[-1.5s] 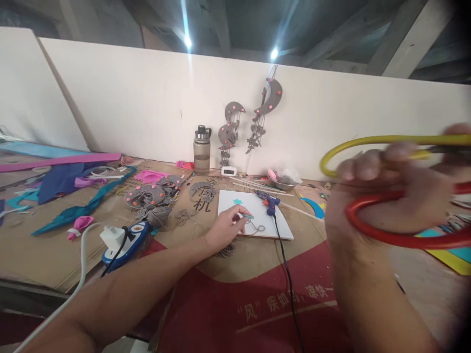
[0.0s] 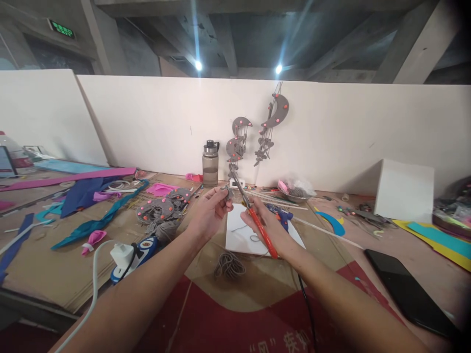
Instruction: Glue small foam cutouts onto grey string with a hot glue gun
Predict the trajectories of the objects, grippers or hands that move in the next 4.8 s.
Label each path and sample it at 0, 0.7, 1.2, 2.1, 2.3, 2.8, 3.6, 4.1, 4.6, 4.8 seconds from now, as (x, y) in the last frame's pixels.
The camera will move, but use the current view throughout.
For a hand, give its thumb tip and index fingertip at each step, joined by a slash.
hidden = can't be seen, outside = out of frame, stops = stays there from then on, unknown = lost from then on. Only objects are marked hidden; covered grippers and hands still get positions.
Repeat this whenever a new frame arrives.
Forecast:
red and yellow handled scissors: (252, 211) (246, 216) (246, 216) (244, 217) (245, 215) (245, 217) stops
left hand: (228, 192)/(224, 197) (225, 190)/(218, 197) (226, 190)/(218, 197) (226, 191)/(220, 197) (226, 192)/(220, 197) (227, 192)/(221, 199) (228, 193)/(223, 200) (230, 194)/(227, 200) (233, 196)/(227, 206) (234, 198)/(228, 207)
right hand: (241, 215)/(243, 204) (236, 222)/(237, 222) unknown

